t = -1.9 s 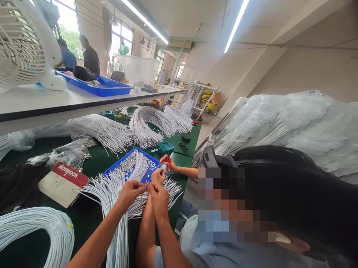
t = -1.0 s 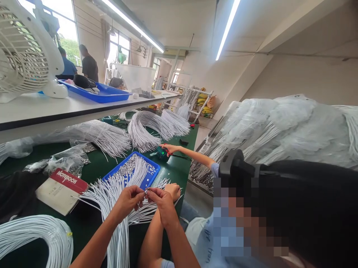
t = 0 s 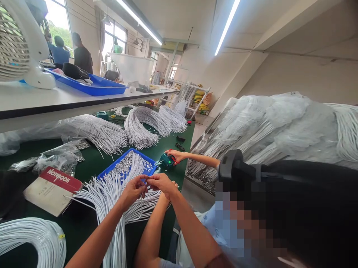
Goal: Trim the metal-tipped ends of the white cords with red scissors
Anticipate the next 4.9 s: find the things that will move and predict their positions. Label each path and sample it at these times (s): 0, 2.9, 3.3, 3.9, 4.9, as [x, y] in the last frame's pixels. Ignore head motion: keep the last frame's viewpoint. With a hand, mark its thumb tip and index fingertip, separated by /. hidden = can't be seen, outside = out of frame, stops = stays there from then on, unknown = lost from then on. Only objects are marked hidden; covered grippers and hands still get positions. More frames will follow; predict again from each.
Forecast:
single white cord with metal tip: [145, 182] hidden [153, 176] stops
right hand: [145, 178]/[146, 184] [162, 173]/[157, 170] [161, 173]/[161, 172] stops

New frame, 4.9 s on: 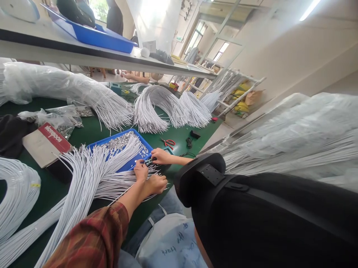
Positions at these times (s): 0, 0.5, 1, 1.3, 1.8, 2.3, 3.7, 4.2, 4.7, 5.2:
right hand: [153, 163]/[152, 160] [152, 164]/[151, 159] [148, 165]/[146, 160] [145, 165]/[145, 162] [153, 160]/[153, 158] [154, 163]/[153, 159] [147, 164]/[146, 164] [148, 162]/[149, 159] [153, 161]/[153, 158] [152, 162]/[154, 160]

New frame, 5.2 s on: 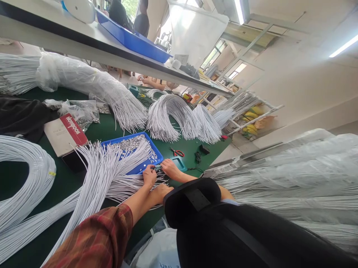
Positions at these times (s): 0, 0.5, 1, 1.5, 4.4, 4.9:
left hand: [156, 167]/[154, 166] [156, 168]/[154, 166] [156, 167]/[154, 166] [157, 162]/[153, 158] unknown
right hand: [161, 169]/[162, 168] [161, 168]/[160, 164] [167, 160]/[165, 158] [188, 152]/[186, 148] unknown

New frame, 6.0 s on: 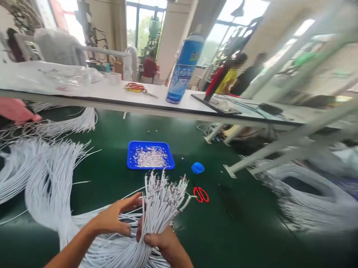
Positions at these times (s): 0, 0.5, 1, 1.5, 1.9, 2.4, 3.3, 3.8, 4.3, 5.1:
bundle of white cords: [154, 223] [165, 205] [165, 204] [166, 207] [167, 212] [166, 215] stops
left hand: [128, 229]/[139, 198] [167, 200]/[170, 192] [166, 198]/[169, 191] [165, 198]/[168, 193] [165, 200]/[168, 194] [163, 201]/[166, 192] [160, 200]/[165, 194] [162, 201]/[167, 195] [161, 188]/[164, 183] [158, 184]/[161, 184]
right hand: [145, 241]/[140, 229] [169, 207]/[166, 201] [178, 203]/[168, 202] [179, 208]/[168, 207] [183, 212]/[171, 209] [181, 215]/[170, 215] [180, 223]/[174, 221] [182, 225]/[175, 221] [177, 227]/[176, 224] [182, 223]/[175, 217]

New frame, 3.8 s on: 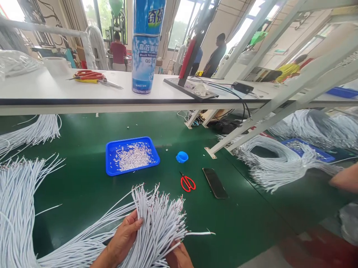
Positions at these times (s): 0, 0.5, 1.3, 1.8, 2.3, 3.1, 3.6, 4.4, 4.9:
red scissors: [187, 182] [187, 182] [187, 182] [187, 182] [187, 182] [185, 179] [185, 193] [166, 204] [166, 206]
left hand: [144, 220]/[150, 209] [143, 201]/[147, 192] [140, 196]/[144, 193] [139, 196]/[142, 194] [157, 195]/[157, 196] [154, 190]/[152, 193] [153, 192]/[152, 191] [154, 193]/[154, 190] [156, 195]/[156, 192]
right hand: [171, 237]/[165, 231] [167, 241]/[165, 235] [172, 234]/[164, 226] [171, 235]/[165, 225] [170, 233]/[163, 229] [184, 183]/[185, 183] [188, 195]/[185, 191] [164, 202]/[167, 198] [164, 200]/[167, 202]

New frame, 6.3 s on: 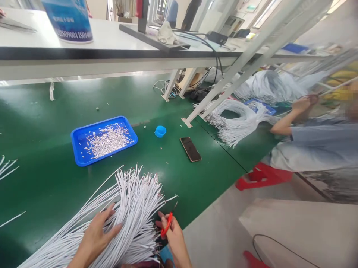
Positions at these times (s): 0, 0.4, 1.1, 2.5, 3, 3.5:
bundle of white cords: [131, 220] [136, 214] [138, 209] outside outside outside
red scissors: [168, 223] [168, 208] [168, 213] outside outside outside
left hand: [118, 221]/[115, 203] [136, 213]/[130, 192] [135, 229]/[128, 197] outside unknown
right hand: [163, 215]/[163, 218] [161, 201]/[158, 202] [157, 208]/[151, 196] outside outside outside

